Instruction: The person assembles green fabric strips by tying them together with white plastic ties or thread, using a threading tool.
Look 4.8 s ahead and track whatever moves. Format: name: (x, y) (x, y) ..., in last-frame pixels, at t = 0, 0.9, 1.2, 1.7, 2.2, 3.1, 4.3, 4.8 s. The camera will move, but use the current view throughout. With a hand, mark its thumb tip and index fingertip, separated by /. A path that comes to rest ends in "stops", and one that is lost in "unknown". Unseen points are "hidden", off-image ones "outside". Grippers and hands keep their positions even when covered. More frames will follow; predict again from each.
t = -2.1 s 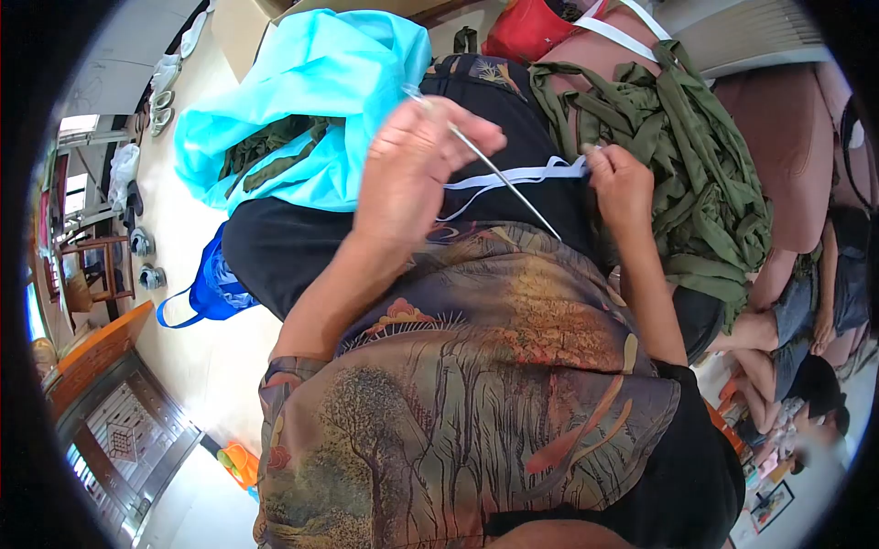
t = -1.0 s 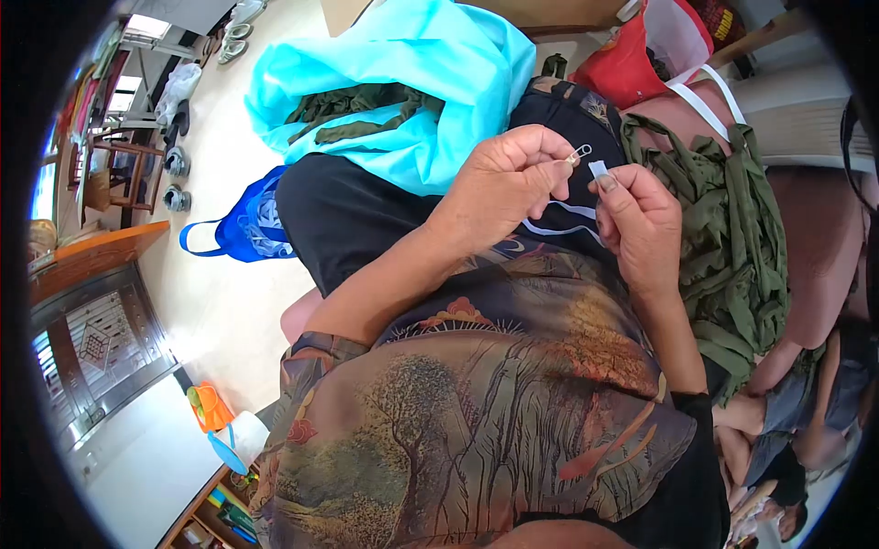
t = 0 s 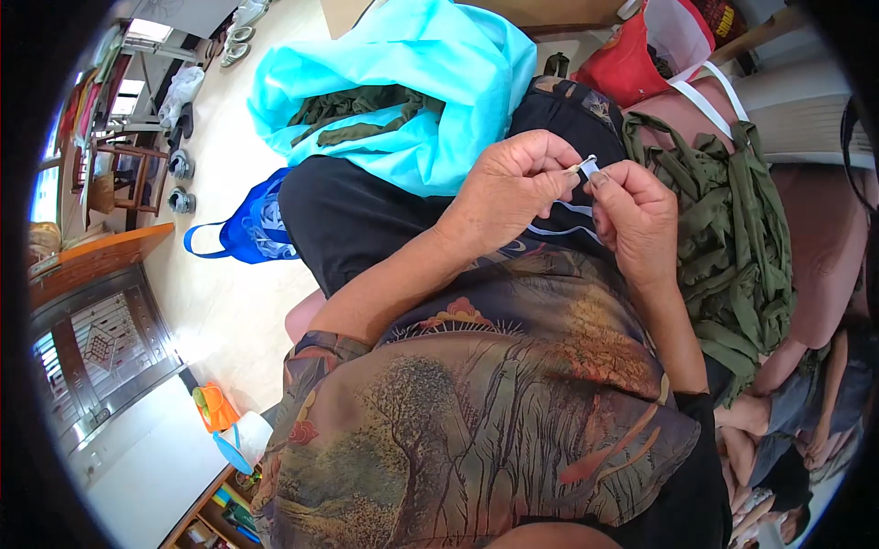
long metal threading needle: (570, 172) (573, 177) (582, 182) (581, 181) (550, 200) (551, 187) (566, 173) (534, 134)
white elastic band: (573, 220) (574, 221) (575, 225) (572, 221) (566, 225) (568, 233) (581, 211) (618, 161)
left hand: (575, 177)/(579, 167) (579, 181)/(582, 166) (581, 176)/(586, 170) (578, 171)/(579, 173) (565, 149)/(567, 159) (568, 156)/(568, 164) (567, 172)/(565, 175) (535, 125)/(535, 130)
right hand: (596, 179)/(593, 194) (591, 176)/(588, 180) (592, 179)/(590, 184) (588, 180)/(588, 174) (584, 180)/(583, 175) (578, 177)/(577, 187) (600, 166)/(601, 174) (629, 187)/(634, 177)

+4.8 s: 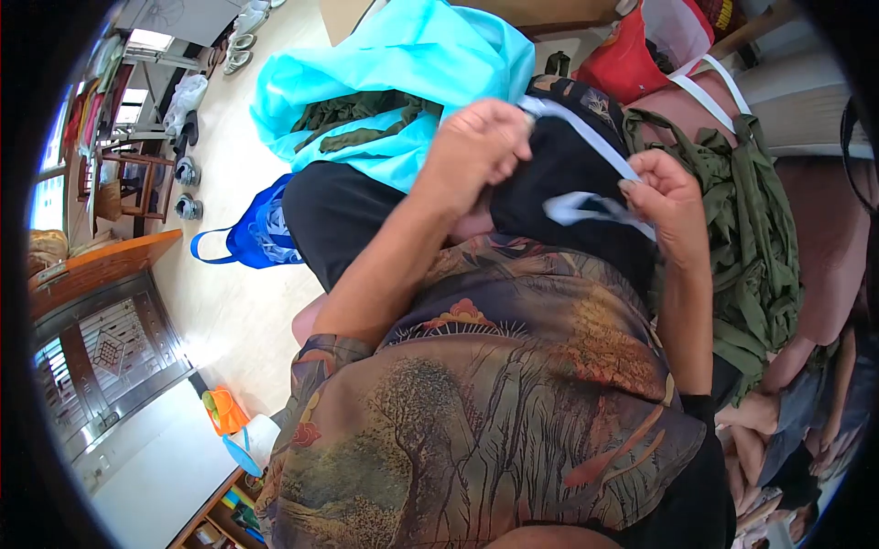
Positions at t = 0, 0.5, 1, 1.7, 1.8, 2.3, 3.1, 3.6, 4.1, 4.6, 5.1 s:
long metal threading needle: (523, 133) (505, 149) (596, 165) (539, 157) (534, 181) (440, 209) (581, 140) (585, 182) (588, 193) stops
white elastic band: (611, 158) (656, 103) (642, 118) (639, 125) (663, 144) (574, 128) (581, 102) (623, 144) stops
black binder clip: hidden hidden hidden (659, 330) (659, 330) (649, 325) (655, 312) (663, 294) (655, 289) (653, 294) (651, 285)
left hand: (524, 124)/(524, 129) (512, 62)/(527, 59) (567, 60)/(583, 65) (557, 42)/(574, 61) (582, 115)/(576, 126) (538, 224)/(543, 220) (645, 176)/(647, 174) (652, 256)/(647, 250) (644, 272)/(641, 267) (643, 269)/(640, 266) (649, 274)/(648, 263)
right hand: (624, 184)/(629, 173) (717, 174)/(720, 160) (597, 196)/(591, 196) (697, 309)/(697, 304) (683, 342)/(689, 335) (650, 341)/(658, 339) (661, 338)/(661, 335) (672, 318)/(691, 301) (663, 316)/(683, 287) (665, 319)/(686, 290) (662, 312)/(682, 281)

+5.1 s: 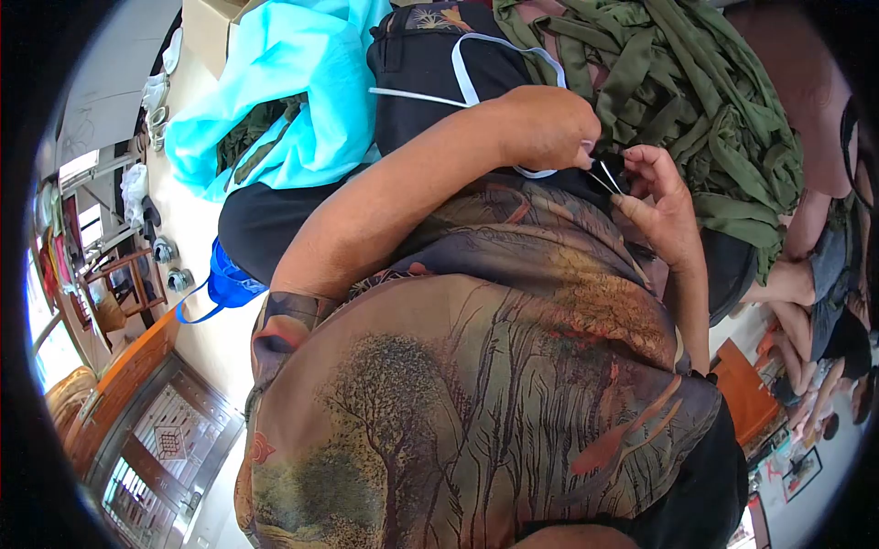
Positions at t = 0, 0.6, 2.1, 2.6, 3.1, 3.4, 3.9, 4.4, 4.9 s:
long metal threading needle: (460, 104) hidden (735, 149) (766, 150) (545, 38) (673, 75) (628, 4) (599, 39) (651, 31)
white elastic band: (481, 38) (595, 163) (679, 207) (668, 226) (659, 215) (651, 206) (627, 192) (610, 182) (630, 162)
black binder clip: (604, 173) (695, 257) stops
green fabric strip: hidden hidden (675, 122) (596, 92) (626, 91) (676, 94) (368, 9) (306, 7) (300, 23)
left hand: (580, 161)/(578, 148) (593, 110)/(606, 90) (674, 104)/(674, 101) (596, 103)/(597, 103) (617, 91)/(624, 90) (687, 97)/(664, 85) (343, 17)/(353, 16) (287, 11)/(293, 8) (275, 20)/(282, 11)
right hand: (618, 200)/(629, 155) (711, 253)/(721, 241) (736, 205)/(717, 209) (728, 162)/(733, 156) (595, 129)/(595, 122) (640, 144)/(639, 142) (602, 74)/(594, 64) (590, 93)/(584, 90) (624, 80)/(625, 76)

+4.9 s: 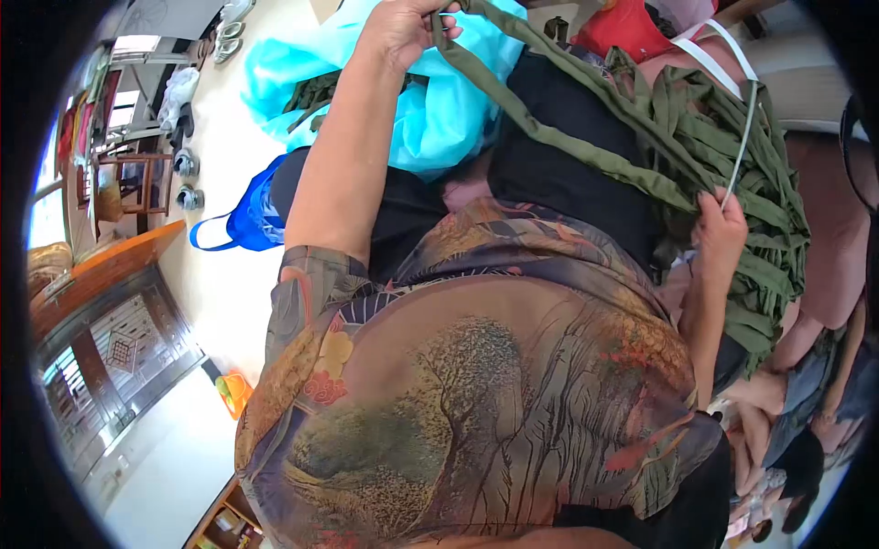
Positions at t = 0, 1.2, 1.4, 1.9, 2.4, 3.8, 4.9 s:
long metal threading needle: (739, 162) (656, 126) (650, 127) (705, 163) (685, 179) hidden hidden
white elastic band: (683, 257) hidden hidden (678, 292) (680, 319) (653, 263) (668, 283)
green fabric strip: (460, 11) (545, 153) (548, 155) (618, 57) (621, 93) (641, 143) (635, 125)
left hand: outside (539, 140)/(545, 155) (544, 126)/(563, 155) outside/(644, 1) (619, 97)/(625, 82) (648, 124)/(648, 139) (657, 143)/(663, 146)
right hand: (704, 192)/(704, 187) (640, 181)/(633, 183) (649, 181)/(637, 186) (710, 227)/(694, 206) (695, 255)/(695, 226) (658, 203)/(661, 179) (661, 195)/(664, 199)

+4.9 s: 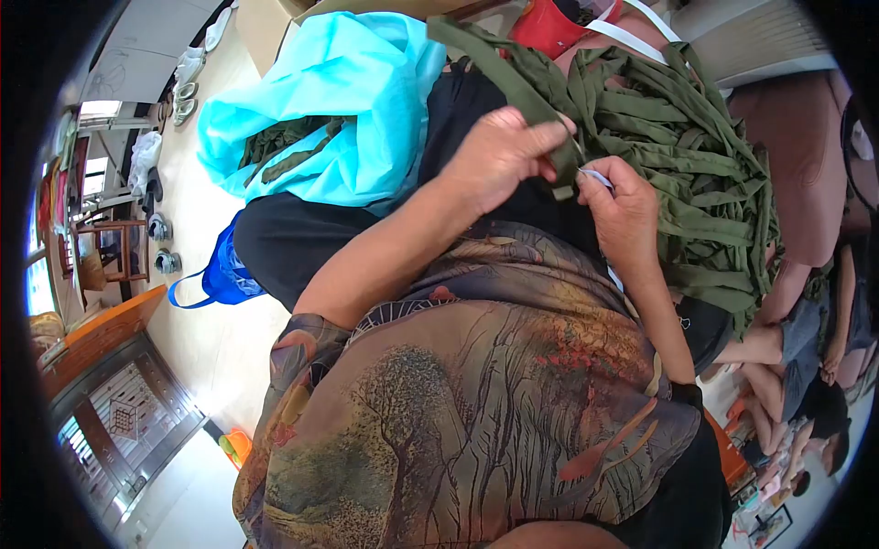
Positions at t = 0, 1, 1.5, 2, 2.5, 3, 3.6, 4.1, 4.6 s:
white elastic band: (610, 261) (591, 195) (609, 262) (610, 233) (601, 227) (598, 229) (594, 224) (613, 236) (623, 231)
green fabric strip: (538, 113) (517, 113) (588, 116) (571, 96) (560, 110) (553, 106) (555, 107) (660, 4) outside
left hand: (560, 124)/(572, 125) (483, 79)/(493, 101) (606, 150)/(600, 161) (561, 49)/(580, 76) (537, 39)/(560, 63) (523, 39)/(536, 61) (534, 52)/(542, 73) (544, 63)/(512, 41) (528, 5)/(517, 15)
right hand: (581, 174)/(587, 178) (572, 188)/(578, 195) (600, 190)/(605, 163) (652, 158)/(628, 152) (615, 187)/(619, 191) (607, 168)/(614, 151) (624, 166)/(623, 142) (696, 174)/(686, 156) (732, 230)/(719, 201)

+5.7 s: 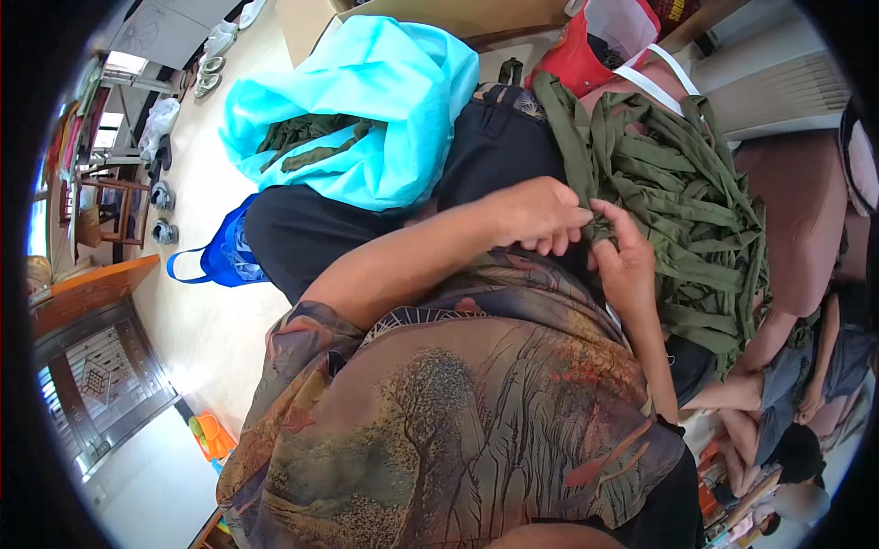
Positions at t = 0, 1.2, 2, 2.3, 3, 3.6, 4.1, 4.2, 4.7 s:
white elastic band: (613, 314) (608, 275) (604, 253) (601, 254) (598, 237) hidden hidden hidden hidden
green fabric strip: (582, 178) (595, 170) (581, 140) (582, 147) (582, 141) (588, 166) (605, 196) (596, 199) (614, 204)
left hand: (593, 216)/(571, 237) (599, 144)/(579, 157) (564, 97)/(557, 112) (572, 96)/(562, 108) (575, 88)/(560, 102) (576, 108)/(576, 129) (594, 142)/(596, 168) (586, 134)/(588, 153) (630, 226)/(608, 237)
right hand: (600, 241)/(596, 205) (613, 209)/(618, 198) (626, 211)/(632, 200) (620, 221)/(624, 218) (659, 253)/(662, 238) (599, 240)/(599, 223) (621, 276)/(622, 242) (617, 283)/(619, 246) (618, 264)/(630, 225)

